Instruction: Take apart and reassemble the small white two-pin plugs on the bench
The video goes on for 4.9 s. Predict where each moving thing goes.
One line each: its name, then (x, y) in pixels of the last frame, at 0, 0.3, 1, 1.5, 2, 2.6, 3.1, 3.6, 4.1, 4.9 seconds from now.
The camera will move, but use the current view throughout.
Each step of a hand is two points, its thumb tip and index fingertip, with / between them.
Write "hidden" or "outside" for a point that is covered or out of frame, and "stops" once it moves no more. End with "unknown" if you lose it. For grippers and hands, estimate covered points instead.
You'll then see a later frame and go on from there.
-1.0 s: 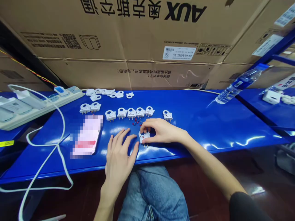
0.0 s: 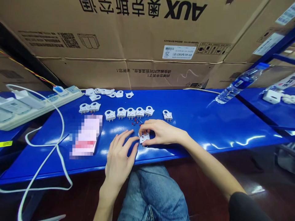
white two-pin plug: (144, 139) (144, 138) (156, 124) (158, 114) stops
white two-pin plug: (149, 111) (149, 111) (149, 111) (149, 111) (149, 117) (143, 133) stops
left hand: (136, 143)/(139, 139) (136, 143)/(139, 138) (137, 143)/(138, 138) (137, 143)/(138, 137) (137, 143)/(138, 138) (139, 143)/(137, 135) (139, 144)/(137, 132) stops
right hand: (142, 145)/(141, 137) (142, 145)/(141, 137) (154, 128)/(156, 123) (157, 115)/(157, 112) (147, 121)/(148, 118) (143, 126)/(138, 123) (145, 126)/(145, 125) (144, 127)/(143, 128) (144, 132)/(141, 132) (142, 138)/(144, 133)

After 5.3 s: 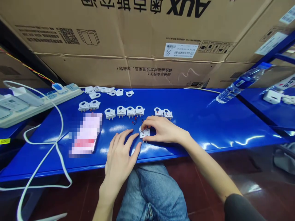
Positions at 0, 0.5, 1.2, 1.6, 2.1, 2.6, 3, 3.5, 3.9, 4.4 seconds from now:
white two-pin plug: (144, 132) (144, 132) (148, 128) (150, 115) (150, 113) stops
white two-pin plug: (140, 110) (140, 110) (140, 110) (140, 110) (140, 110) (140, 110) (140, 111) (137, 127) (138, 130) (138, 130)
left hand: (138, 143)/(138, 134) (139, 142)/(138, 134) (138, 142)/(138, 133) (138, 142)/(137, 133) (138, 142)/(137, 133) (138, 142)/(137, 133) (138, 142)/(137, 133) (138, 141)/(134, 130) stops
right hand: (143, 139)/(144, 132) (143, 139)/(142, 132) (148, 133)/(149, 131) (150, 119)/(151, 118) (149, 116)/(150, 113) (144, 119)/(138, 116) (145, 119)/(137, 117) (140, 132)/(138, 133) (144, 121)/(139, 118) (144, 123)/(143, 123)

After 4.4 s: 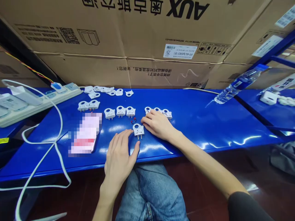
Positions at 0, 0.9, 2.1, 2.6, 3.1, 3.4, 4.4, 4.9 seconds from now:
white two-pin plug: (138, 130) (138, 130) (139, 130) (137, 128) (137, 111) (138, 112) hidden hidden
white two-pin plug: (130, 111) (130, 111) (130, 111) (130, 111) (130, 111) (130, 111) (130, 122) (131, 122)
left hand: (138, 140)/(135, 130) (138, 141)/(135, 132) (137, 141)/(134, 130) (131, 140)/(129, 130) (123, 124)/(124, 119) (125, 122)/(124, 114) (128, 128)/(129, 125) (127, 127)/(130, 123)
right hand: (143, 123)/(143, 123) (139, 128)/(135, 128) (139, 127)/(136, 123) (141, 133)/(141, 131) (140, 113)/(140, 112) (141, 115)/(141, 112) (134, 118)/(134, 119) (134, 116)/(132, 118)

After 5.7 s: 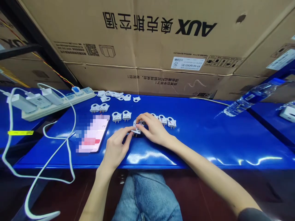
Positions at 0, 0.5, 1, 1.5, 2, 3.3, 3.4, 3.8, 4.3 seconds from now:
white two-pin plug: (136, 128) (137, 127) (137, 127) (136, 126) (136, 127) (136, 115) stops
white two-pin plug: (127, 115) (127, 115) (127, 115) (127, 115) (127, 115) hidden hidden (126, 115) (128, 122)
left hand: (133, 133)/(136, 129) (134, 133)/(133, 127) (133, 133)/(134, 129) (132, 132)/(134, 127) (134, 132)/(136, 129) (134, 117)/(135, 116) (132, 117)/(134, 113) (125, 120)/(126, 117) (125, 126)/(127, 123)
right hand: (137, 125)/(136, 125) (140, 123)/(136, 123) (140, 123)/(136, 121) (139, 121)/(134, 120) (140, 121)/(134, 122) (148, 119)/(145, 118) (147, 124)/(143, 124) (144, 131)/(141, 132) (144, 135)/(138, 136)

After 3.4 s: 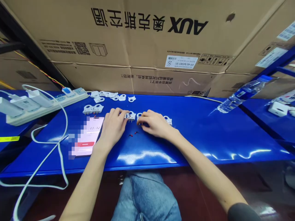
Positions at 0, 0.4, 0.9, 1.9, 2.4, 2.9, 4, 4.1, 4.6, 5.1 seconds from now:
white two-pin plug: hidden (121, 116) (123, 123) (135, 129) (136, 130) (136, 129) (123, 123) (120, 122) (121, 120) (121, 116)
left hand: (127, 117)/(129, 113) (119, 121)/(120, 118) (120, 128)/(121, 124) (132, 134)/(136, 130) (132, 134)/(137, 129) (132, 134)/(135, 130) (121, 130)/(122, 126) (118, 129)/(119, 126) (116, 124)/(117, 121) (113, 120)/(113, 113)
right hand: (142, 124)/(138, 125) (139, 131)/(137, 133) (139, 136)/(133, 137) (136, 125)/(135, 126) (136, 126)/(136, 125) (137, 126)/(136, 125) (140, 123)/(135, 119) (140, 124)/(135, 121) (135, 133)/(131, 131) (133, 137)/(132, 136)

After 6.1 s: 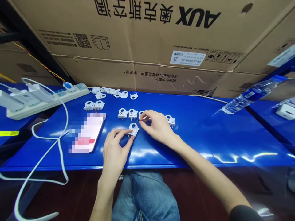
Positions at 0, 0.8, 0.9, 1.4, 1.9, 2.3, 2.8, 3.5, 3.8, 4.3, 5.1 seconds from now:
white two-pin plug: (134, 130) (137, 131) (136, 132) (136, 131) (136, 131) (135, 131) (115, 127) (111, 114) (113, 112) (113, 111) (113, 114)
left hand: (132, 135)/(132, 131) (137, 137)/(132, 130) (137, 138)/(132, 130) (136, 137)/(131, 128) (136, 137)/(131, 127) (136, 137)/(136, 132) (115, 134)/(115, 133) (111, 114)/(112, 117) (113, 113)/(113, 112) (118, 116)/(120, 114) (134, 137)/(132, 126)
right hand: (142, 121)/(141, 121) (138, 128)/(135, 128) (138, 129)/(135, 129) (139, 129)/(137, 130) (137, 129)/(136, 127) (139, 124)/(136, 124) (154, 140)/(151, 137) (155, 141)/(150, 132) (155, 141)/(150, 132) (155, 141)/(151, 132) (146, 144)/(149, 129)

